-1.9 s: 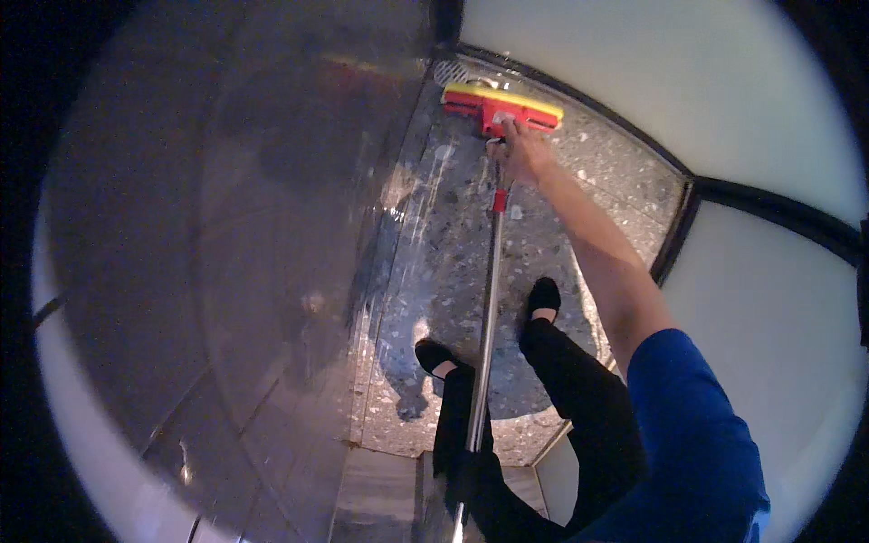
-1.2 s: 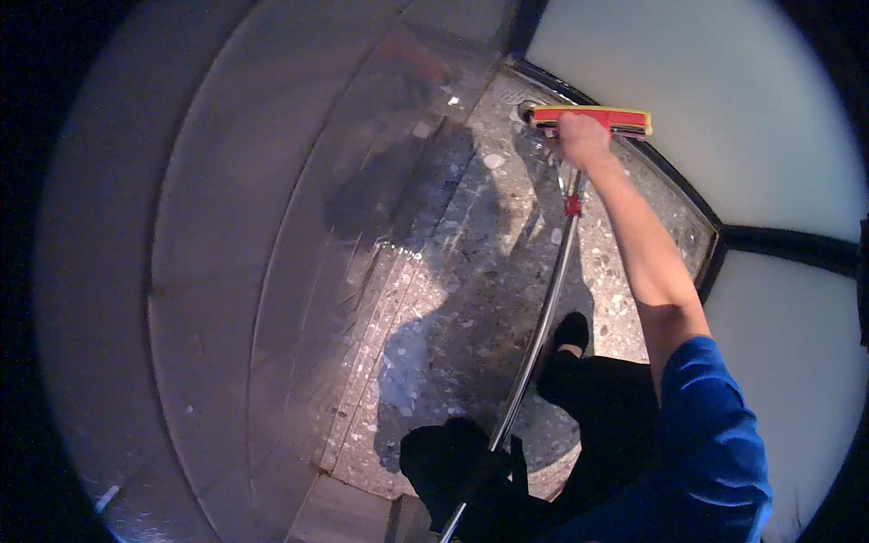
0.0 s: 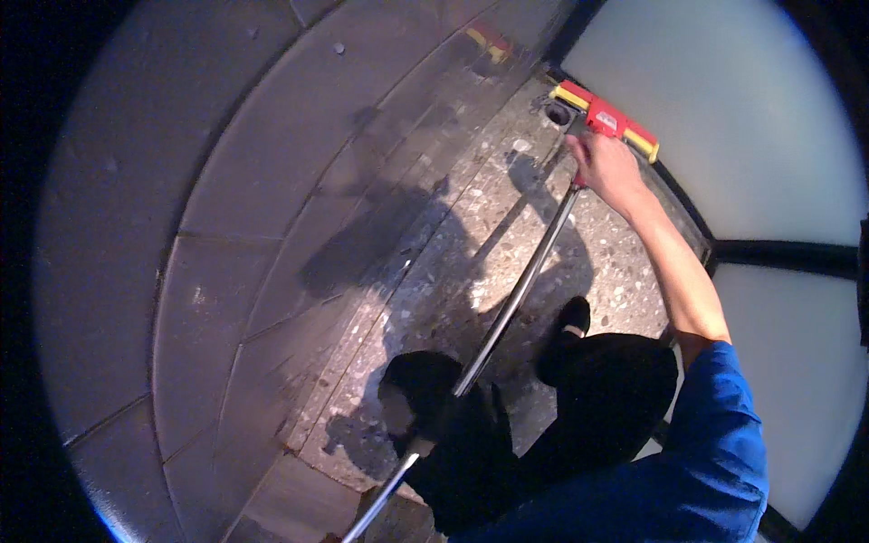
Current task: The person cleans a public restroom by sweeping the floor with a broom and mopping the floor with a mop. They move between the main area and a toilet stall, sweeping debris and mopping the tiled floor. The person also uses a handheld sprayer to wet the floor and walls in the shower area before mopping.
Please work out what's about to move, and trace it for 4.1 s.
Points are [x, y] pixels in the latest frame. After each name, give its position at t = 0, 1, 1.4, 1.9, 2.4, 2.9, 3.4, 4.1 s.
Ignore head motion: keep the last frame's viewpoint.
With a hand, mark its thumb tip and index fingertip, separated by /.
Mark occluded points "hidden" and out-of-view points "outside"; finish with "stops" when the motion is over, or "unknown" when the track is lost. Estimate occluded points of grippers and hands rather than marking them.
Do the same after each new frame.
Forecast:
red and yellow sponge mop with metal handle: [527, 276] [444, 346] [339, 401] [476, 252] [545, 211] [654, 279] [560, 197] [545, 248]
right hand: [572, 145]/[584, 157] [407, 457]/[400, 441] [322, 491]/[313, 476] [465, 255]/[456, 239] [517, 198]/[525, 200] [659, 254]/[661, 261] [532, 195]/[537, 190] [544, 242]/[548, 231]

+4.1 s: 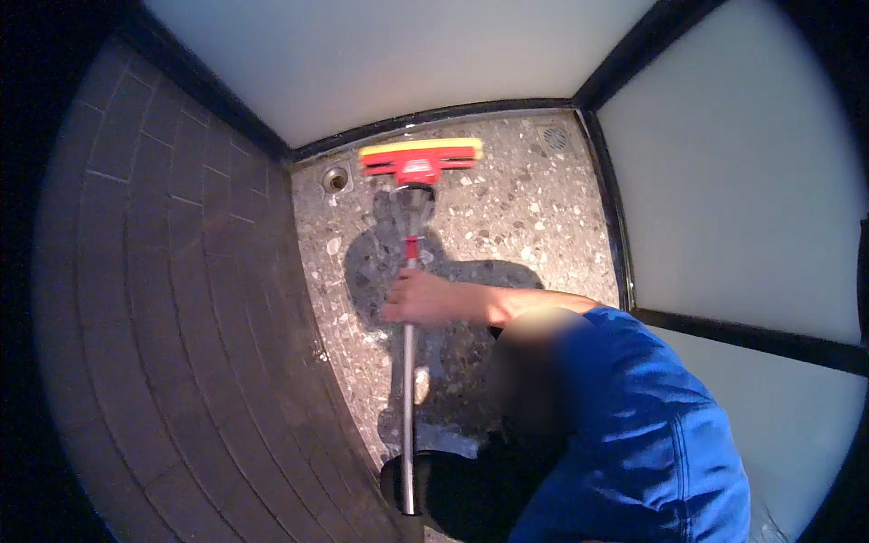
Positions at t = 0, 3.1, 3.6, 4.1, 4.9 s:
red and yellow sponge mop with metal handle: [409, 333] [331, 338] [353, 361] [377, 418] [413, 359]
right hand: [409, 318]/[401, 311] [355, 305]/[348, 295] [357, 310]/[350, 308] [380, 398]/[370, 396] [412, 330]/[403, 326]

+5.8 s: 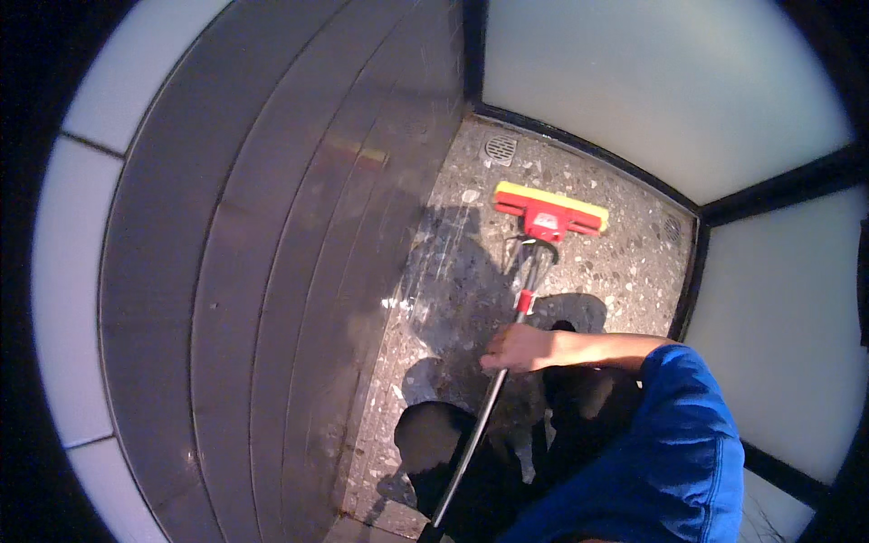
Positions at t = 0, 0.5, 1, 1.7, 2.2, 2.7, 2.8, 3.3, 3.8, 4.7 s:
red and yellow sponge mop with metal handle: [500, 377] [470, 327] [564, 341] [491, 347] [503, 321] [511, 318] [513, 323] [512, 328] [513, 324] [492, 336]
left hand: [408, 536]/outside outside [415, 526]/[405, 529] [410, 536]/outside outside outside outside outside outside outside
right hand: [505, 362]/[495, 353] [482, 303]/[477, 296] [581, 313]/[579, 304] [496, 337]/[486, 321] [505, 195]/[526, 197] [485, 153]/[494, 136] [480, 157]/[492, 139] [477, 155]/[480, 145] [468, 177]/[469, 178] [553, 186]/[557, 192]

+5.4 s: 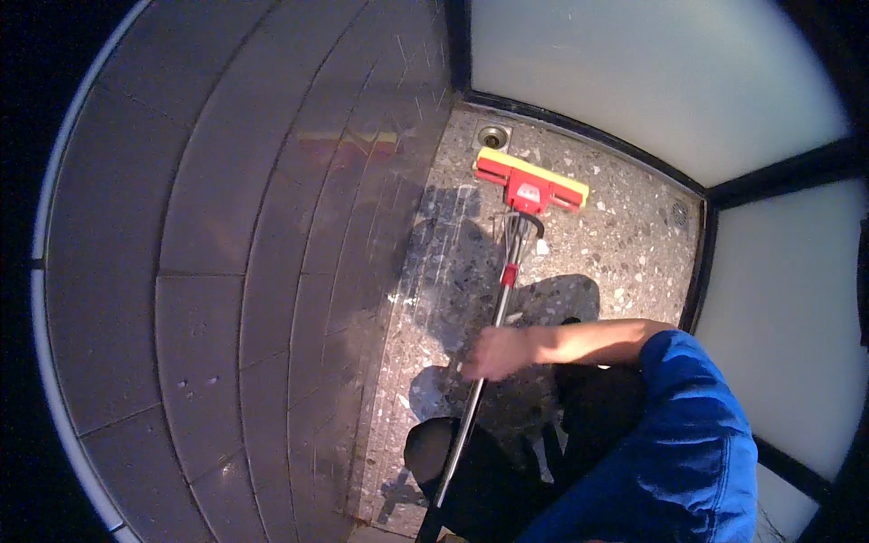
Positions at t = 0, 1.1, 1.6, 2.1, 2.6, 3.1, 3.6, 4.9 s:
red and yellow sponge mop with metal handle: [497, 323] [477, 485] [593, 423] [677, 364] [765, 511] [693, 517] outside hidden
right hand: [489, 375]/[480, 369] outside [538, 514]/[544, 499] [565, 366]/[580, 368] [637, 503]/[650, 490] outside outside outside

